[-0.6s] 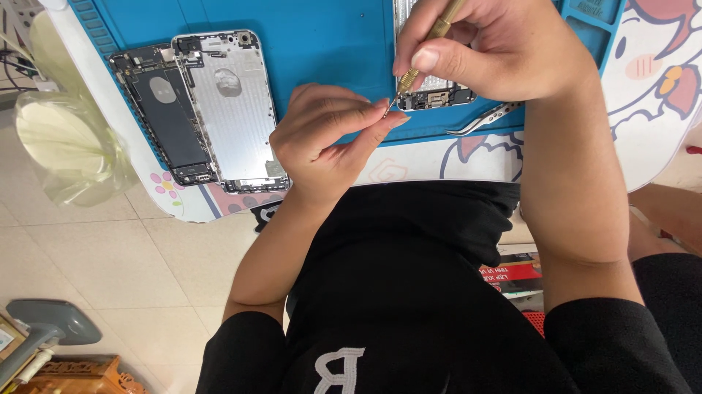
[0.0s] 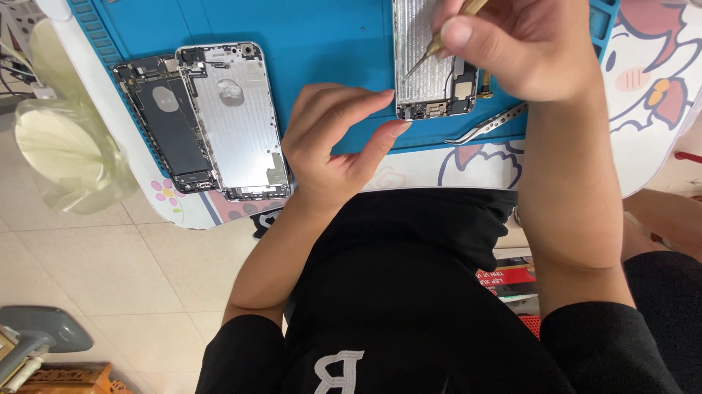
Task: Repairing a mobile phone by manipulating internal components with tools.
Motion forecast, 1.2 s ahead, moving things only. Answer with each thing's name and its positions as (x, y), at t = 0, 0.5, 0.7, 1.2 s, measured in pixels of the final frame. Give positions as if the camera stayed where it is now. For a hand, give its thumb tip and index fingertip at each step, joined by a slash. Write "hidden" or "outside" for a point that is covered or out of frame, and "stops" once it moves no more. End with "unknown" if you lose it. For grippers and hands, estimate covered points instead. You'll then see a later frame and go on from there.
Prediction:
gold precision screwdriver: (451, 28) (434, 45) stops
left hand: (404, 118)/(384, 93) (395, 113)/(377, 101) (393, 108)/(377, 100) (392, 108)/(379, 106)
right hand: (451, 27)/(449, 31) (419, 73)/(420, 58) (417, 73)/(420, 60) (415, 79)/(416, 65)

